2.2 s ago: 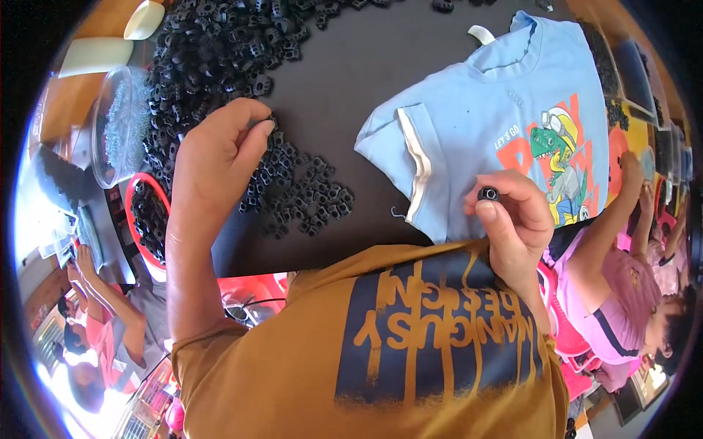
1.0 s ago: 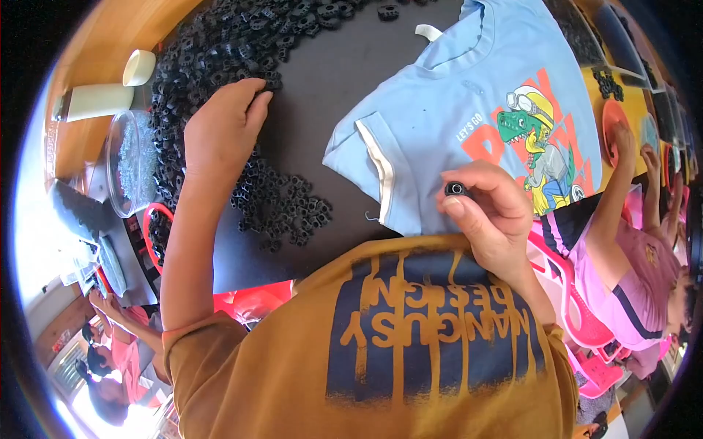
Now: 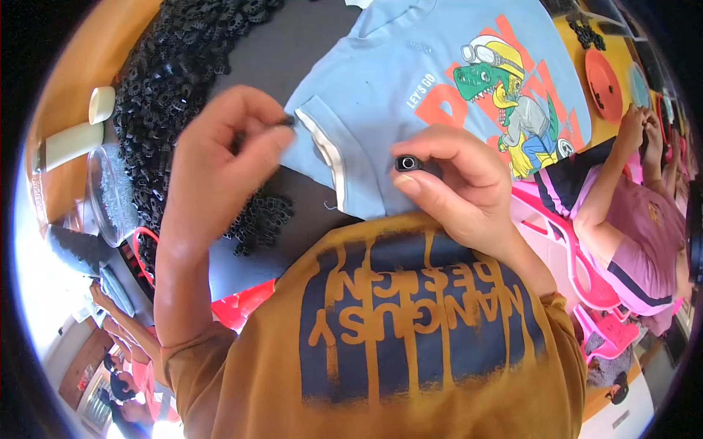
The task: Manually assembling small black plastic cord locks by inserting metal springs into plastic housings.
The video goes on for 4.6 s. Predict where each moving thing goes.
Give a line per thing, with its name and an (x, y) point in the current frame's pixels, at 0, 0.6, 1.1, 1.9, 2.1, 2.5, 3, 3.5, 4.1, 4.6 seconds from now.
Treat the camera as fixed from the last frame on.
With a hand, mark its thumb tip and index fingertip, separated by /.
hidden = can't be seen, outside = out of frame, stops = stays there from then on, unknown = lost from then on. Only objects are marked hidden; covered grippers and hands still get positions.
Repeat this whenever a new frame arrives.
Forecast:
black cord lock housing: (408, 164) (408, 175) (408, 172) (406, 175) (405, 178) (401, 175) (401, 164) (406, 172) (396, 166) (403, 162)
black cord lock plunger: (286, 122) (380, 169) (384, 164) (390, 167) (389, 170) (389, 166) (390, 152) (395, 166) (379, 156) (391, 156)
left hand: (279, 140)/(273, 127) (363, 182)/(367, 164) (362, 174)/(376, 154) (381, 177)/(384, 166) (372, 177)/(386, 156) (373, 172)/(384, 158) (372, 164)/(381, 148) (376, 171)/(389, 156) (366, 162)/(368, 153) (375, 182)/(383, 138)
right hand: (398, 184)/(396, 157) (398, 194)/(400, 174) (398, 190)/(399, 164) (393, 195)/(399, 169) (396, 196)/(399, 173) (394, 195)/(395, 175) (396, 189)/(397, 171) (401, 195)/(398, 182) (405, 186)/(394, 171) (415, 169)/(401, 164)

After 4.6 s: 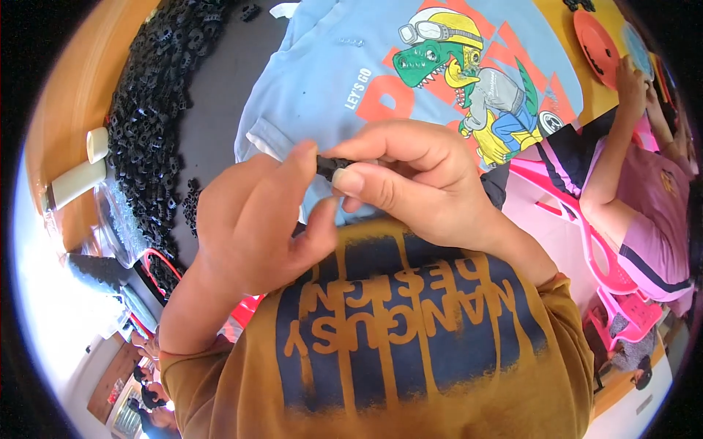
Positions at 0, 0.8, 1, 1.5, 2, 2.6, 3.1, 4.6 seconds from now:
black cord lock plunger: hidden hidden hidden hidden hidden hidden (208, 148) (182, 217)
left hand: (320, 190)/(310, 149) (335, 183)/(316, 145) (330, 176)/(313, 140) unknown
right hand: (345, 175)/(331, 171) (352, 164)/(326, 169) (349, 155)/(319, 163) (364, 178)/(331, 176) (359, 165)/(331, 157) (360, 169)/(334, 157) (354, 178)/(330, 169) (218, 35)/(227, 21)

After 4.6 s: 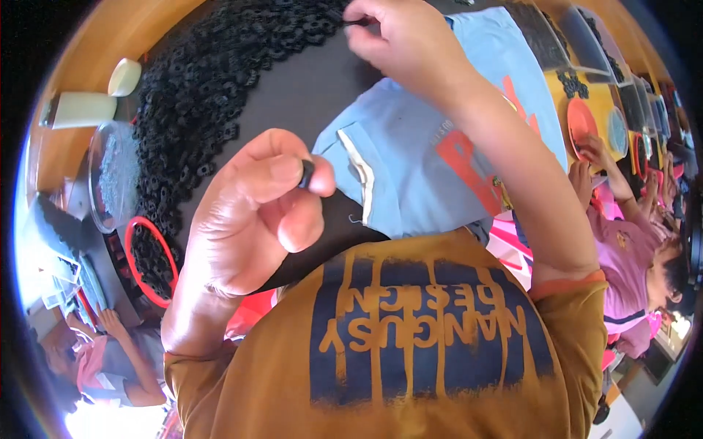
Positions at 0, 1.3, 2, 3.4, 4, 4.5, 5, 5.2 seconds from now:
black cord lock housing: (360, 22) hidden (457, 179) (435, 202) (421, 175) (421, 162) (424, 168) (422, 170)
small metal spring: hidden hidden (441, 168) (435, 202) (420, 175) (421, 161) (423, 166) (421, 168)
black cord lock plunger: (305, 173) hidden hidden (408, 190) (403, 170) (392, 136) (403, 137) (403, 137)
black cord lock plunger: hidden hidden hidden hidden (381, 168) (401, 167) (422, 166) (421, 156)
left hand: (273, 159)/(296, 163) (452, 127)/(453, 112) (431, 168)/(429, 166) (407, 164)/(409, 182) (396, 180)/(406, 158) (386, 142)/(391, 129) (415, 160)/(416, 154) (415, 150)/(416, 147)
right hand: (354, 35)/(362, 28) (425, 227)/(404, 227) (452, 195)/(449, 178) (429, 225)/(428, 190) (419, 193)/(414, 174) (422, 183)/(417, 160) (424, 184)/(420, 167) (425, 186)/(421, 170)

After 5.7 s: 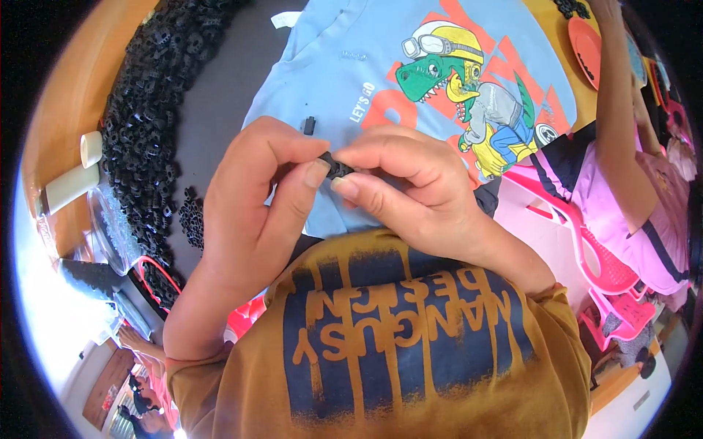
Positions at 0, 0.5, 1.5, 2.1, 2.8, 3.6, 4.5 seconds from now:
black cord lock housing: (342, 171) (342, 171) (344, 174) outside hidden hidden hidden
black cord lock plunger: (327, 161) (331, 162) (340, 169) hidden hidden hidden hidden
left hand: (313, 167)/(314, 149) (313, 173)/(321, 149) (342, 197)/(338, 149) outside (303, 133)/(312, 107) (194, 66)/(194, 56) (250, 94)/(255, 91)
right hand: (343, 187)/(340, 172) (349, 184)/(335, 169) (350, 188)/(348, 186) (350, 189)/(333, 169) (352, 187)/(334, 180) (359, 181)/(342, 174) (348, 175)/(328, 157)

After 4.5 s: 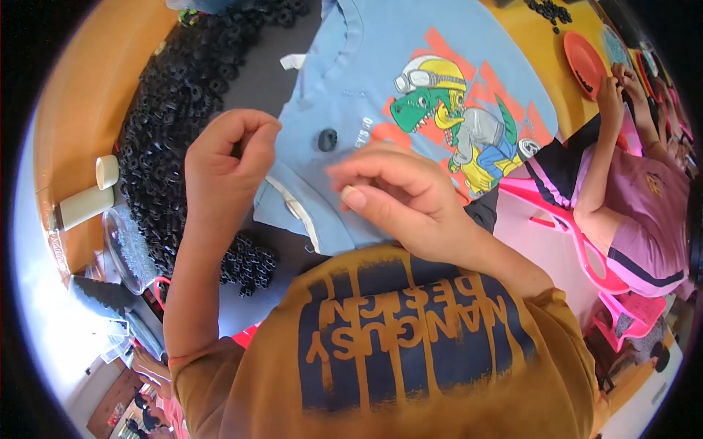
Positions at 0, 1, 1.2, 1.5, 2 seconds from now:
black cord lock housing: (327, 139) (330, 167) (348, 167) (360, 172) (369, 184)
left hand: (264, 130)/(268, 127) (337, 183)/(321, 153) (349, 189)/(346, 152) (350, 184)/(361, 156) (331, 138)/(327, 136)
right hand: (352, 200)/(336, 185) (364, 188)/(355, 173) (364, 190)/(362, 156) (363, 191)/(373, 144) (361, 201)/(361, 176)

